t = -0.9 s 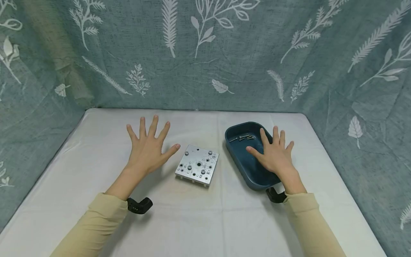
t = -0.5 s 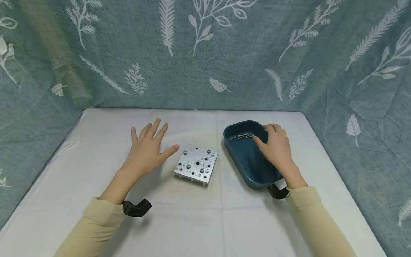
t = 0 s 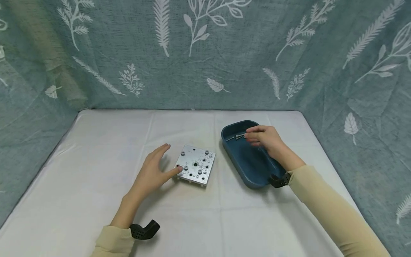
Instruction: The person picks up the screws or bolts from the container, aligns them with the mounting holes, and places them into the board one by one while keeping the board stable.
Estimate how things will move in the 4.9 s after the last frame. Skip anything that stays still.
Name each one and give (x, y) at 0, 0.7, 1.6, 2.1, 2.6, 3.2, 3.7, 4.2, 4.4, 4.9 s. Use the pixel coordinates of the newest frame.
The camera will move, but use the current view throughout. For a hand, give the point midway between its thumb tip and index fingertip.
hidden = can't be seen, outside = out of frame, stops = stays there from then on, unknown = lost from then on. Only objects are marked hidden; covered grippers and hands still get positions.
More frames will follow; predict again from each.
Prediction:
small silver bolt: (230, 138) hidden hidden hidden (229, 141) (238, 134) (223, 138) (202, 155) (197, 160) (190, 171)
left hand: (169, 155) (176, 164) stops
right hand: (236, 133) (224, 142) (220, 146) (220, 145) (223, 141) (231, 131) (215, 136) (195, 150) (190, 155) (182, 166)

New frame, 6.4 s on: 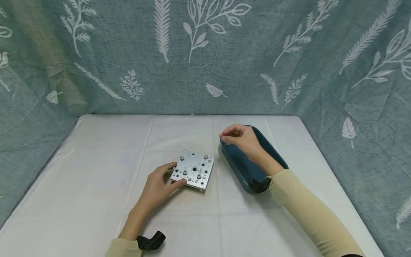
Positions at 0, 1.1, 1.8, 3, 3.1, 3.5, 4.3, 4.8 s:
slender silver bolt: (230, 143) (230, 143) (230, 144) (230, 145) (230, 145) (233, 140) (227, 141) (208, 152)
right hand: (213, 137) (224, 141) (224, 143) (224, 143) (225, 142) (227, 137) (220, 135) (202, 144)

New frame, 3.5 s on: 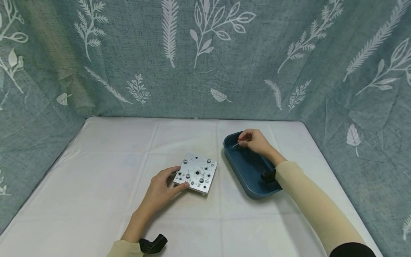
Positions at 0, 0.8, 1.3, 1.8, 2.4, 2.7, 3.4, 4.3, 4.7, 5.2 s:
slender silver bolt: (236, 144) (230, 144) (212, 155) (195, 164) (181, 174) (180, 174) (179, 175) stops
right hand: (230, 141) (223, 139) (205, 148) (189, 157) (176, 167) (174, 167) (173, 169) (173, 173) stops

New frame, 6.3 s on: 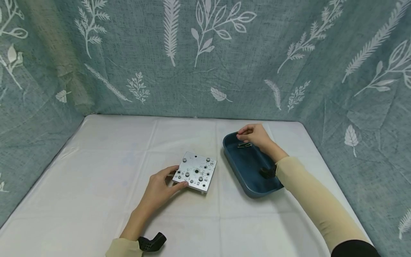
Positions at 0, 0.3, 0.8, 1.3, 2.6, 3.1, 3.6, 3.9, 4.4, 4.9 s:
short dark metal bolt: (243, 146) (243, 146) (240, 148) (237, 150) (235, 141) (224, 146) (208, 168) (203, 177) (204, 182) (204, 182)
right hand: (229, 135) (231, 142) (229, 147) (227, 149) (226, 137) (216, 143) (199, 162) (196, 171) (196, 175) (195, 178)

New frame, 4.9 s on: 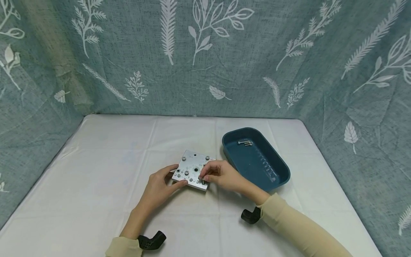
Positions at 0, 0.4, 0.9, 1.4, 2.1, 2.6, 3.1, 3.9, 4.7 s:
right hand: (195, 177) (195, 180) (195, 180) (197, 181) (219, 140) (227, 142) (228, 142) (229, 141) (225, 145)

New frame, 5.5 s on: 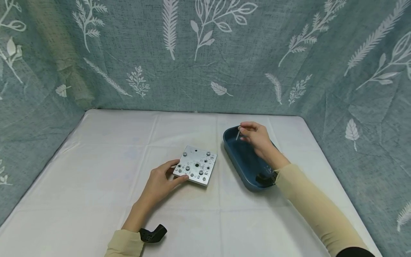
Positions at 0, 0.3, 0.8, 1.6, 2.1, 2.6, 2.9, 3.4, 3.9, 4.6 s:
thick silver bolt: (238, 133) (235, 137) (221, 144) (204, 161) (201, 162) (200, 162) (199, 162) stops
right hand: (231, 127) (229, 130) (218, 137) (200, 155) (199, 156) (197, 155) (195, 155) (194, 156) (189, 160) (191, 160)

